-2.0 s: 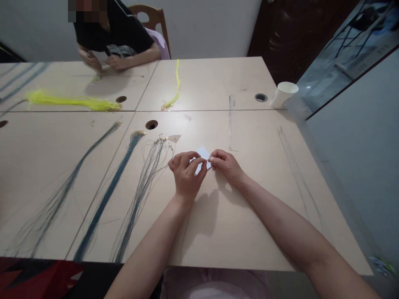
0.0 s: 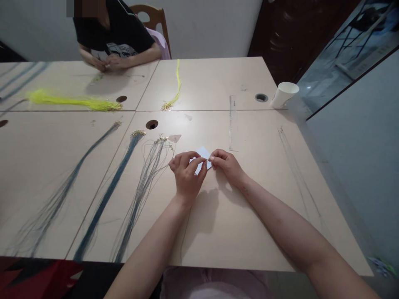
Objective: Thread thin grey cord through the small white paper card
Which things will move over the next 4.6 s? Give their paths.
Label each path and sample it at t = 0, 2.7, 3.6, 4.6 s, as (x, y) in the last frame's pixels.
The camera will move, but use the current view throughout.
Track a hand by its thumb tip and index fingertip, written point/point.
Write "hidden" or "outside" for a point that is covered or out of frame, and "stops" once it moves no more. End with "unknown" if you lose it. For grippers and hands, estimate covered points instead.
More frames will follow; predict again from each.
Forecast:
small white paper card: (202, 160) (193, 169) (192, 165) (199, 173)

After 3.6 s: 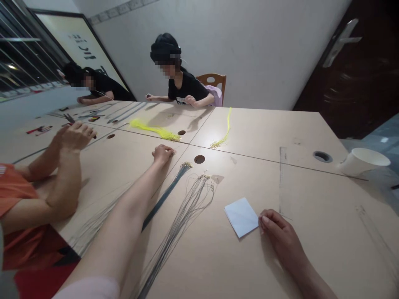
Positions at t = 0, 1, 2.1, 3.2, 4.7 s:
small white paper card: (242, 217) (247, 216) (241, 213) (237, 210) (249, 203)
left hand: (173, 150)/(172, 151) (120, 228)/(126, 222) (204, 185)/(204, 185) (221, 177)/(221, 177) (346, 165)/(351, 149)
right hand: (264, 217)/(263, 227) (270, 229)/(268, 231) (270, 224)/(268, 227) (263, 230)/(256, 228) (284, 221)/(269, 204)

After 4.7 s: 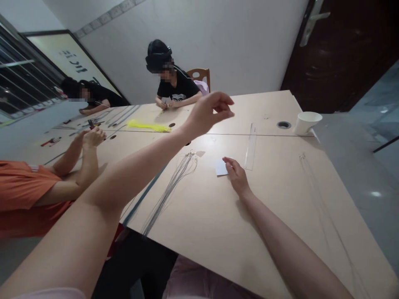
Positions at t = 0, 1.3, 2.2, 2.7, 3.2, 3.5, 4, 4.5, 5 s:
thin grey cord: hidden (172, 219) (227, 198) (213, 202) (229, 212) (224, 207) (222, 193) stops
left hand: (230, 115)/(230, 106) (129, 84)/(124, 80) (183, 203)/(183, 199) (177, 171)/(177, 167) (219, 155)/(217, 153) (216, 153)/(215, 151) (218, 152)/(217, 151) stops
right hand: (228, 164)/(224, 158) (218, 283)/(209, 292) unknown

